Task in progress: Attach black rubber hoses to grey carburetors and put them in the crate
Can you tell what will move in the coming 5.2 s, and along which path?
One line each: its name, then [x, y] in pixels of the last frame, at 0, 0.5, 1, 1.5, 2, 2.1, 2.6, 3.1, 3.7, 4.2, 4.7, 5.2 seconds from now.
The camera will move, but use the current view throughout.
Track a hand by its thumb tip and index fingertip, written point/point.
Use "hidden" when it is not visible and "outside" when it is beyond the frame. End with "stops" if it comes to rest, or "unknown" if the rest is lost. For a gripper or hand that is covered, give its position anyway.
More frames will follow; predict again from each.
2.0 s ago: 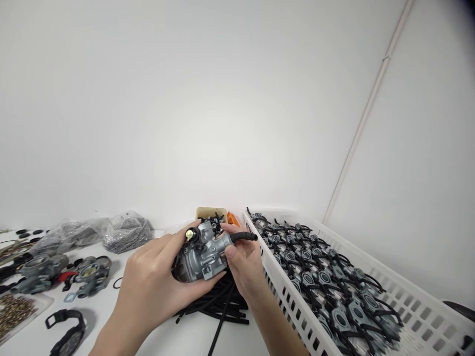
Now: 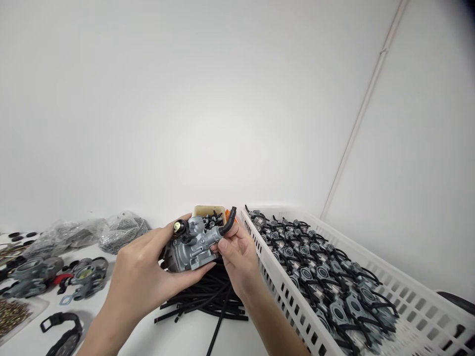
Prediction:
grey carburetor with black elbow cap: [193, 247] [197, 250] [192, 252] [195, 254] [196, 255] [194, 255] [199, 254] [194, 254] [202, 260] [199, 265] [198, 262] [208, 271]
left hand: [202, 255]/[190, 221] [200, 256]/[196, 222] [204, 264]/[194, 223] [206, 266]/[196, 228] [210, 268]/[199, 229] [210, 266]/[199, 227] [212, 267]/[200, 235] [208, 265]/[198, 232] [210, 269]/[208, 245] [209, 279]/[202, 248] [211, 276]/[203, 245] [186, 253]/[199, 229]
right hand: [218, 240]/[223, 235] [215, 243]/[216, 231] [218, 254]/[222, 240] [210, 256]/[216, 228] [223, 250]/[218, 238] [222, 251]/[219, 242] [213, 247]/[216, 238] [220, 253]/[215, 235] [212, 269]/[219, 241] [226, 273]/[212, 244] [220, 271]/[216, 247] [232, 253]/[218, 240]

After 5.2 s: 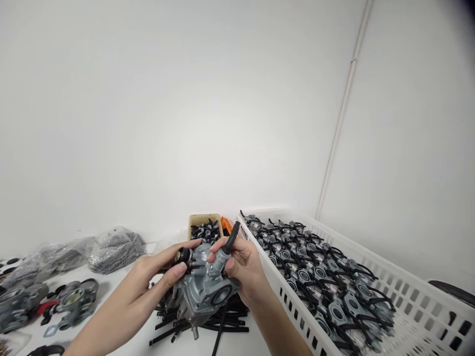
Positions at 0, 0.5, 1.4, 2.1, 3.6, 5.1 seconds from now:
grey carburetor with black elbow cap: [203, 283] [201, 285] [209, 269] [113, 226] [160, 227] [163, 241]
black rubber hose: hidden hidden hidden hidden [239, 230] [251, 268]
left hand: [180, 267]/[193, 240] [177, 271]/[191, 236] [214, 284]/[208, 248] [108, 223]/[117, 216] [143, 222]/[139, 209] [156, 245]/[135, 224]
right hand: [225, 262]/[211, 250] [223, 262]/[210, 251] [229, 252]/[219, 240] [201, 258]/[196, 252] [221, 225]/[215, 230] [200, 252]/[203, 259]

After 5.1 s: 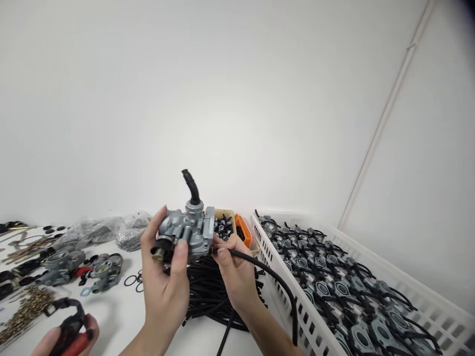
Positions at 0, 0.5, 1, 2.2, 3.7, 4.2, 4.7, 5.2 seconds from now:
grey carburetor with black elbow cap: [186, 231] [184, 231] [188, 231] [201, 224] [207, 239] [211, 249] [218, 256] [212, 240]
black rubber hose: [273, 274] [271, 279] [261, 280] [265, 222] [221, 210] [211, 202] [202, 217] [190, 226]
left hand: [179, 235]/[161, 211] [173, 235]/[158, 212] [185, 234]/[170, 211] [190, 218]/[185, 204] [190, 225]/[195, 208] [201, 226]/[210, 210] [211, 231]/[216, 217] [207, 228]/[207, 220]
right hand: [220, 248]/[222, 256] [218, 247]/[219, 257] [215, 248]/[219, 257] [229, 231]/[241, 221] [221, 258]/[235, 222] [218, 293]/[238, 211] [234, 299]/[248, 202] [236, 265]/[251, 201]

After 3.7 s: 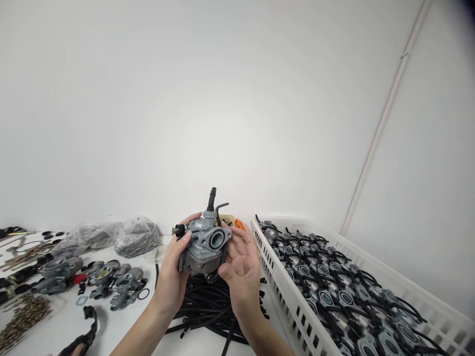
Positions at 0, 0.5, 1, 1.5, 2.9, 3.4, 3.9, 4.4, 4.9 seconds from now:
grey carburetor with black elbow cap: [205, 245] [209, 256] [216, 262] [210, 246] [207, 233] [207, 233] [206, 233] [211, 236] [209, 242]
black rubber hose: [219, 216] [210, 207] [201, 222] [188, 232] [212, 230] [211, 231] [208, 231] [208, 233] [207, 248]
left hand: [188, 231]/[193, 214] [199, 232]/[208, 216] [209, 237]/[215, 223] [205, 234]/[205, 226] [204, 229]/[198, 221] [203, 230]/[199, 222] [204, 226]/[198, 220] [214, 231]/[204, 223] [201, 224]/[202, 219]
right hand: [219, 265]/[233, 228] [215, 302]/[236, 216] [231, 308]/[246, 207] [234, 273]/[249, 206] [227, 247]/[220, 245] [225, 248]/[218, 253] [217, 248]/[222, 233] [216, 246]/[223, 217] [221, 244]/[232, 216]

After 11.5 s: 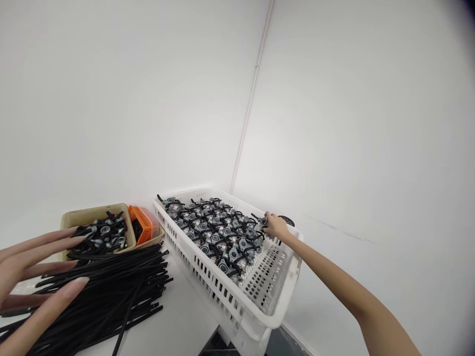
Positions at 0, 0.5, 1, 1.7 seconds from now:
grey carburetor with black elbow cap: [264, 223] [265, 224] [279, 226] [283, 228]
right hand: [264, 225]/[266, 219] [266, 228]/[266, 216] [280, 229]/[280, 218] [283, 229]/[283, 219]

